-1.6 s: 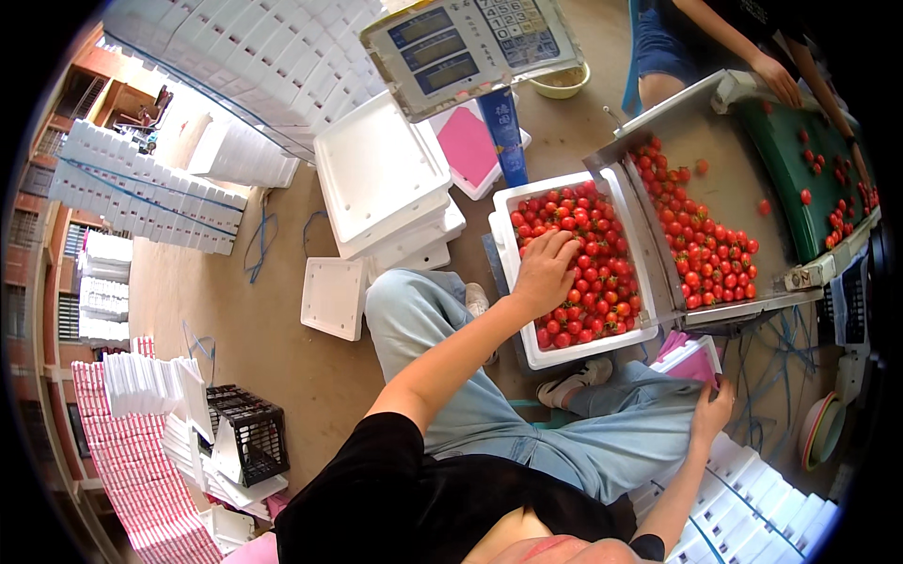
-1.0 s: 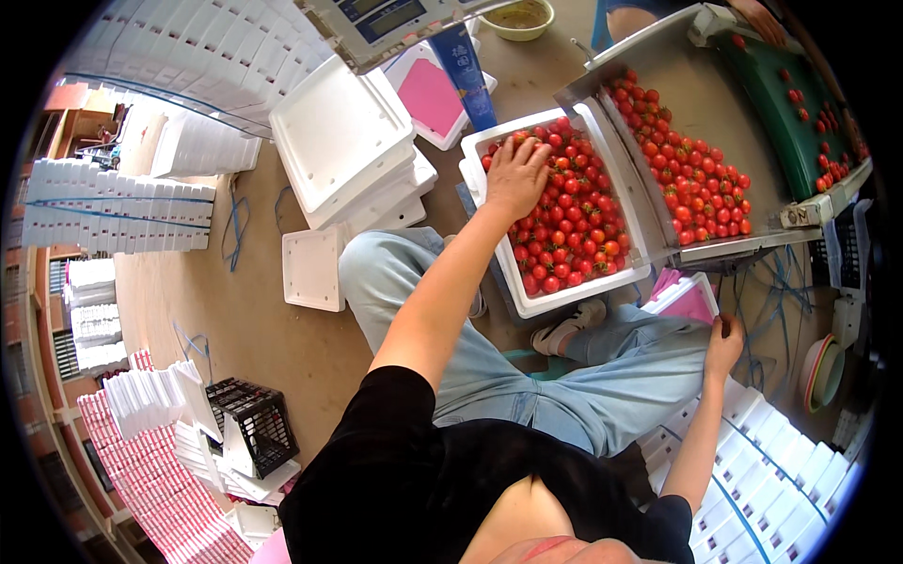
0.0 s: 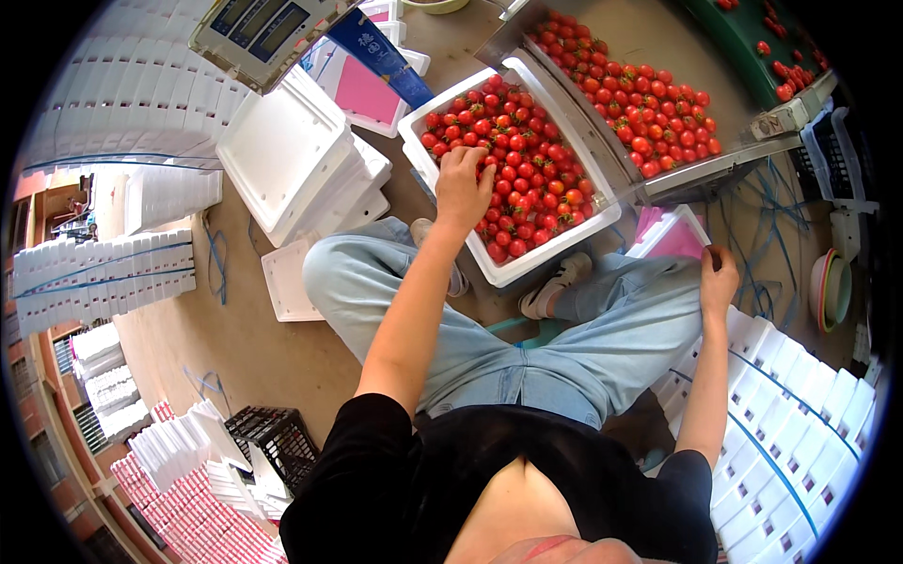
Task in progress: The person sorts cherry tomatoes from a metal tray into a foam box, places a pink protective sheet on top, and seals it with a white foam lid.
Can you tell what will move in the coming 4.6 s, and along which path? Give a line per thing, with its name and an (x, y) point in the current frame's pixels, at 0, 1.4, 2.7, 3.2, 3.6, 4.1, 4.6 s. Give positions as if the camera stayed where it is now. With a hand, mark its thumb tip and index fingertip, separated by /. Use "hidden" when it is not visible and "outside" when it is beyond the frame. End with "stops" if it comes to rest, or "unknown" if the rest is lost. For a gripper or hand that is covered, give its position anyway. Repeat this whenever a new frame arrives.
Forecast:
pink protective sheet: (677, 241) (677, 241) (677, 241) (677, 241) (653, 296) (681, 287) (731, 352)
white foam box: (673, 241) (673, 241) (673, 241) (656, 287) (640, 306) (664, 302) (664, 302)
left hand: (495, 167)/(490, 157) (567, 322)/(564, 304) (413, 174)/(408, 161) (430, 149)/(425, 137) (431, 150)/(427, 138) (418, 183)/(414, 169) (691, 391)/(705, 371)
right hand: (708, 252)/(709, 249) (571, 290)/(547, 290) (659, 268)/(671, 267) (601, 287)/(616, 287) (648, 315)/(656, 308) (665, 328)/(666, 325) (728, 360)/(721, 359)

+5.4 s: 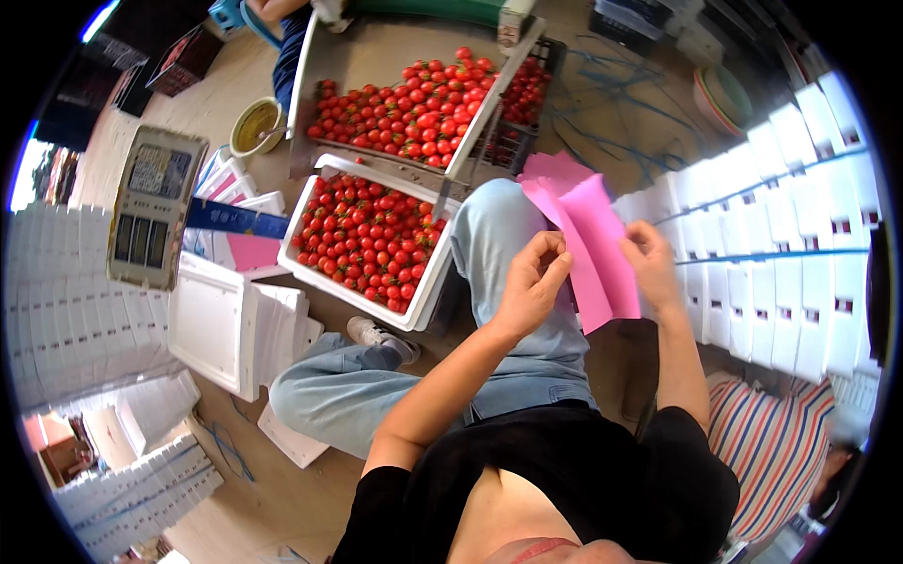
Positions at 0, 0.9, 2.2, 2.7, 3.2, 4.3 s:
white foam box: (367, 240) (367, 240) (367, 240) (367, 240) (367, 240) (382, 251)
white foam lid: (212, 324) (212, 324) (209, 317) (183, 335) (333, 318) (374, 249)
pink protective sheet: (590, 251) (315, 286) (349, 266) (362, 264) (337, 220) hidden
left hand: (572, 256)/(573, 259) (270, 293)/(272, 294) (245, 318)/(233, 307) (240, 397)/(222, 391) (399, 410)/(379, 392) (359, 300)/(361, 291)
right hand: (622, 245)/(628, 246) (404, 282)/(399, 257) (411, 305)/(393, 281) (382, 296)/(368, 262) (349, 272)/(343, 252) (387, 203)/(402, 186)

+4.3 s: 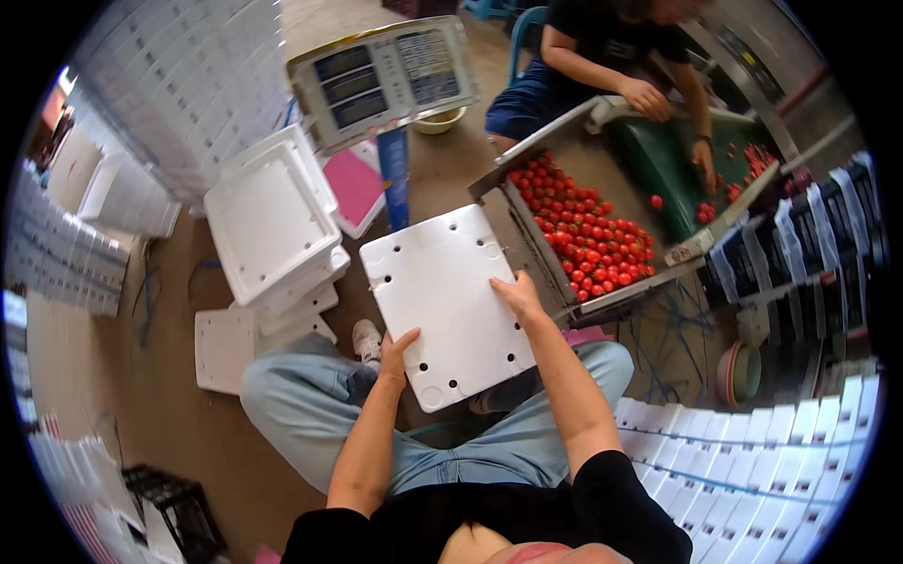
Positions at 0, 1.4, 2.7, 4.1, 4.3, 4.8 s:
white foam box: (454, 310) outside hidden hidden hidden hidden
white foam lid: (451, 303) outside hidden hidden hidden hidden
white foam box: hidden hidden (566, 419) (662, 386) (615, 373) (471, 365)
pink protective sheet: hidden hidden (560, 417) (589, 375) (528, 365) (507, 387)
pink protective sheet: hidden hidden hidden (689, 335) (617, 311) (444, 348)
left hand: (407, 330)/(404, 321) outside (377, 315)/(380, 291) (653, 378)/(655, 315) (566, 365)/(561, 292) (355, 368)/(363, 309)
right hand: (485, 279)/(500, 276) (412, 305)/(402, 292) (598, 404)/(600, 404) (598, 479)/(616, 461) (563, 476)/(581, 452) (619, 440)/(623, 434)

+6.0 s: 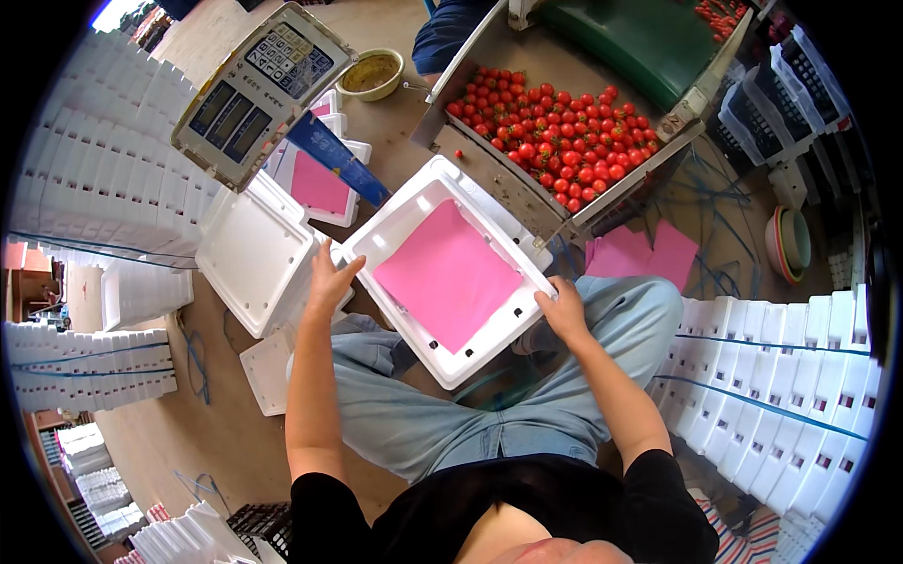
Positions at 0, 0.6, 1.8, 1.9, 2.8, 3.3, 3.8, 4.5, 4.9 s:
white foam box: (446, 275) (462, 236) (462, 247) (460, 246) stops
pink protective sheet: (447, 275) (463, 233) (462, 243) (459, 241) (450, 237) stops
metal tray gate with handle: (501, 175) (501, 175) (494, 176) (489, 177) (470, 179) (470, 184) (482, 185) (472, 193) (468, 186)
left hand: (366, 259)/(336, 240) (432, 198)/(405, 170) (394, 137)/(395, 127) (392, 143)/(392, 134) (412, 165)/(393, 157) stops
right hand: (539, 293)/(546, 283) (566, 174)/(569, 166) (506, 315)/(500, 309) (506, 313)/(501, 308) (507, 196)/(501, 171) (484, 124)/(484, 118) (663, 226)/(659, 219) (576, 209)/(564, 161) (516, 238)/(494, 203)

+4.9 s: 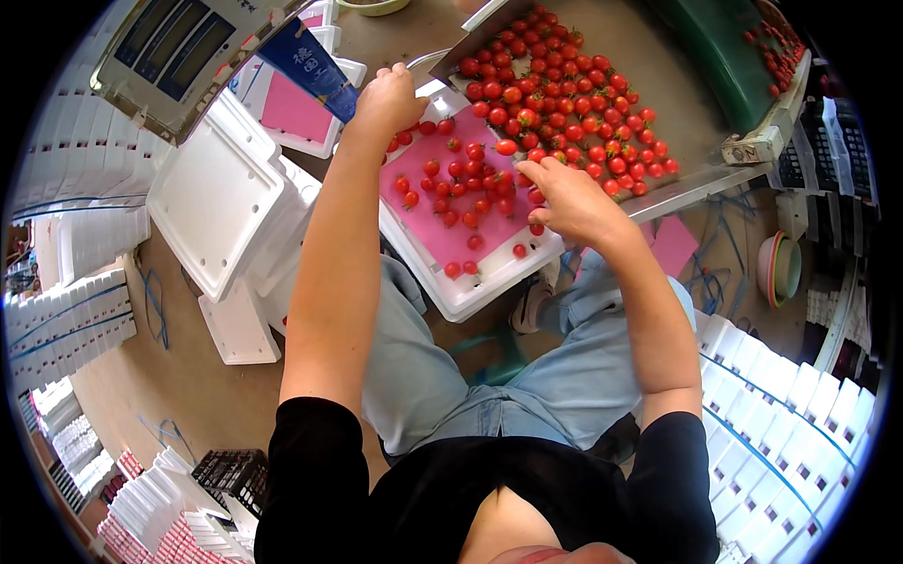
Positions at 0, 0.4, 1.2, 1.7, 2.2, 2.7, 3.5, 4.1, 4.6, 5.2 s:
metal tray gate with handle: (501, 145) (512, 156) (507, 152) (504, 153) (512, 161) (516, 148) stops
left hand: (425, 102)/(399, 80) (425, 101)/(398, 78) (427, 96)/(398, 77) (427, 100)/(398, 80) (426, 102)/(398, 79) (430, 100)/(403, 77) (434, 99)/(404, 75) (430, 103)/(408, 81) (442, 85)/(410, 78) (413, 94)/(410, 78)
right hand: (539, 215)/(520, 167) (636, 181)/(646, 120) (588, 182)/(613, 120) (546, 199)/(556, 132) (477, 139)/(473, 80) (603, 209)/(613, 152) (573, 131)/(585, 75) (521, 88)/(530, 52) (480, 65)/(491, 49) (617, 213)/(596, 143)

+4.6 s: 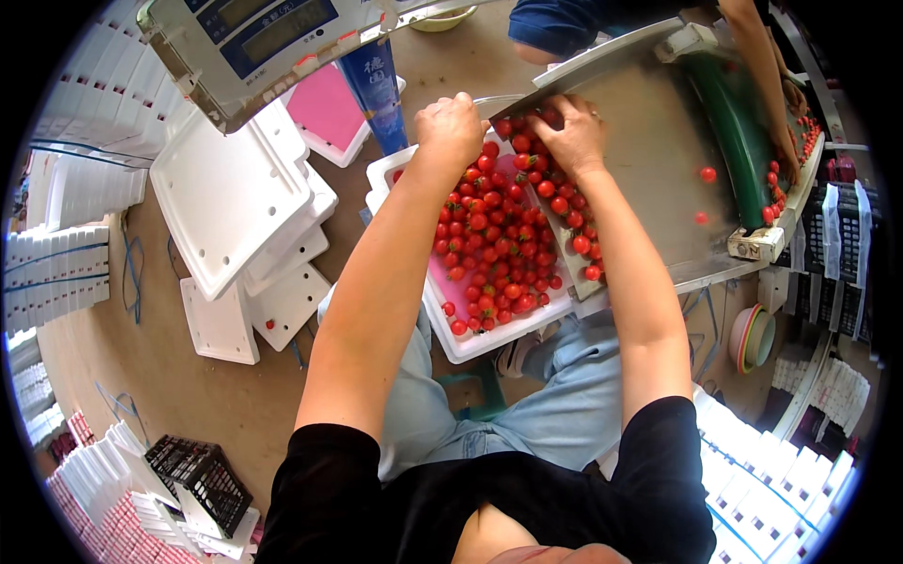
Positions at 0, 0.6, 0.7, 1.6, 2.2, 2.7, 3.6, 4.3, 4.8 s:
metal tray gate with handle: (550, 211) (553, 205) (552, 206) (546, 181) (550, 181) (581, 202) stops
left hand: (489, 129)/(459, 112) (459, 129)/(459, 113) (459, 130)/(460, 112) (457, 131)/(452, 111) (466, 117)/(458, 97) (530, 101)/(540, 78) (505, 276)/(522, 254) (472, 216)/(471, 172) (489, 308)/(508, 280)
right hand: (530, 118)/(543, 103) (625, 285)/(618, 217) (614, 280)/(606, 211) (513, 239)/(498, 206) (557, 281)/(550, 230) (528, 224)/(512, 208) (681, 301)/(676, 297) (693, 235)/(692, 221) (595, 252)/(590, 245)

